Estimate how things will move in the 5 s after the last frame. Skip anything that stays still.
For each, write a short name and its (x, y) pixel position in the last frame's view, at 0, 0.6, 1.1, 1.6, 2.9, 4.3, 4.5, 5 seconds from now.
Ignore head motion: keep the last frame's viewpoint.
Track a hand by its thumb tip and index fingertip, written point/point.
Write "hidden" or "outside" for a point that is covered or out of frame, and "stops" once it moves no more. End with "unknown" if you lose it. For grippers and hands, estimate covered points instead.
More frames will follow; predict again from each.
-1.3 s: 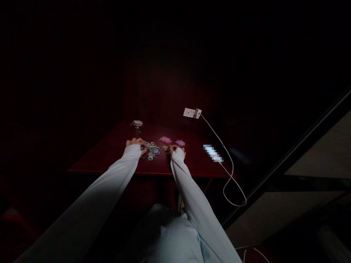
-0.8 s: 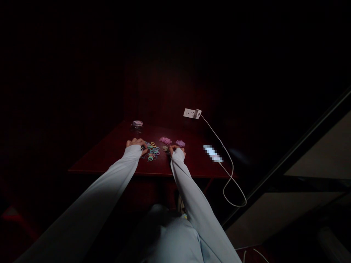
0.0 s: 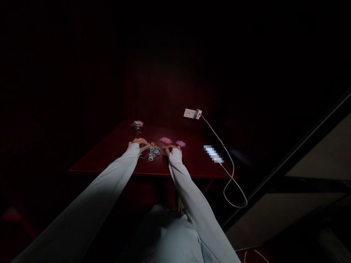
left hand: (149, 146)/(148, 146) (146, 146)/(146, 147) (148, 151)/(148, 150) (150, 150)/(151, 149) (152, 150)/(153, 147) (153, 146)/(152, 148) (155, 147)/(154, 150) (155, 149)/(154, 152)
right hand: (166, 148)/(165, 149) (157, 149)/(156, 149) (158, 149)/(156, 149) (154, 150)/(154, 150) (156, 147)/(155, 151) unknown

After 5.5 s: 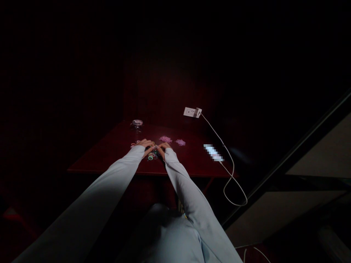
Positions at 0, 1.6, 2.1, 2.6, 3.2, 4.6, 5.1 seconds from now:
left hand: (155, 147)/(154, 149) (152, 147)/(152, 149) (150, 144)/(150, 147) (151, 144)/(151, 147) (157, 153)/(159, 150) (152, 146)/(155, 146) (133, 135)/(137, 139)

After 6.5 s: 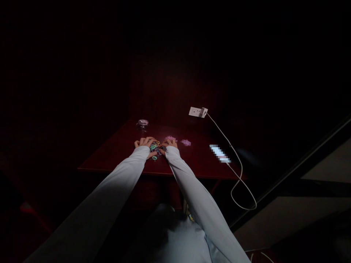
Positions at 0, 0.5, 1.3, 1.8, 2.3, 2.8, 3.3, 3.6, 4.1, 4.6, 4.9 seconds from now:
left hand: (154, 152)/(157, 142) (151, 144)/(153, 141) (155, 150)/(156, 151) (154, 148)/(155, 148) (158, 147)/(157, 150) (153, 143)/(154, 146) (147, 137)/(150, 142) (147, 136)/(150, 141) (153, 140)/(153, 144) (157, 143)/(157, 147) (157, 142)/(157, 147)
right hand: (158, 148)/(157, 147) (158, 148)/(159, 150) (159, 150)/(159, 149) (158, 149)/(159, 151) (158, 147)/(159, 148) (163, 144)/(162, 146) (157, 153)/(158, 157) (158, 150)/(156, 158) (158, 148)/(155, 150) (158, 146)/(159, 150) (158, 145)/(159, 149)

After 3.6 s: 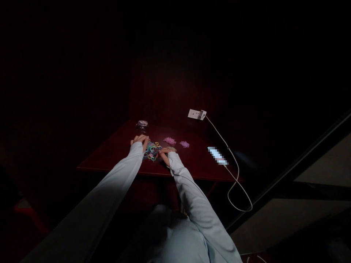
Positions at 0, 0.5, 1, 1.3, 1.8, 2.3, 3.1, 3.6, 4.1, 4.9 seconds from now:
left hand: (146, 137)/(149, 141) (152, 141)/(152, 145) (156, 144)/(156, 148) (156, 143)/(156, 148) (157, 144)/(156, 148) (157, 146)/(157, 147) (158, 146)/(157, 147) (157, 146)/(157, 147) (157, 146)/(158, 147) (156, 144)/(156, 146)
right hand: (157, 151)/(155, 158) (157, 149)/(154, 151) (157, 147)/(157, 151) (157, 146)/(158, 150) (158, 146)/(159, 150) (159, 145)/(161, 149) (160, 145)/(162, 149) stops

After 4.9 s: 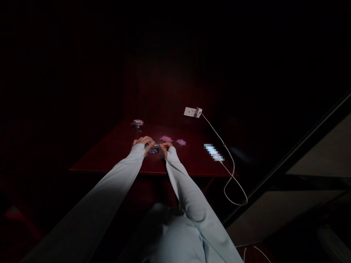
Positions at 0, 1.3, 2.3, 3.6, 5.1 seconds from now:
left hand: (152, 142)/(153, 145) (152, 141)/(152, 144) (151, 142)/(152, 145) (150, 142)/(152, 145) (140, 135)/(144, 141)
right hand: (158, 142)/(161, 147) (171, 141)/(171, 145) (170, 144)/(170, 144) (176, 145)/(172, 147) (163, 149)/(161, 146)

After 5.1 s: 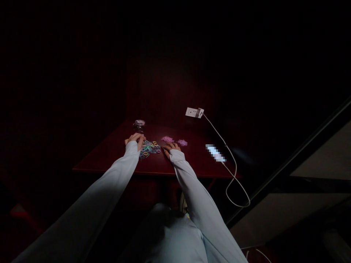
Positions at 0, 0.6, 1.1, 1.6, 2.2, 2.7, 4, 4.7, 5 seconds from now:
left hand: (141, 135)/(145, 141) (140, 139)/(141, 141) (142, 142)/(147, 142) (145, 142)/(147, 142) (149, 149)/(150, 144) (144, 143)/(147, 143) (143, 141)/(142, 140) (142, 139)/(142, 141) (138, 138)/(140, 140)
right hand: (164, 150)/(162, 146) (164, 149)/(161, 146) (158, 151)/(156, 148) (159, 149)/(158, 145) (162, 151)/(158, 147) (164, 149)/(163, 147) (159, 152)/(155, 150) stops

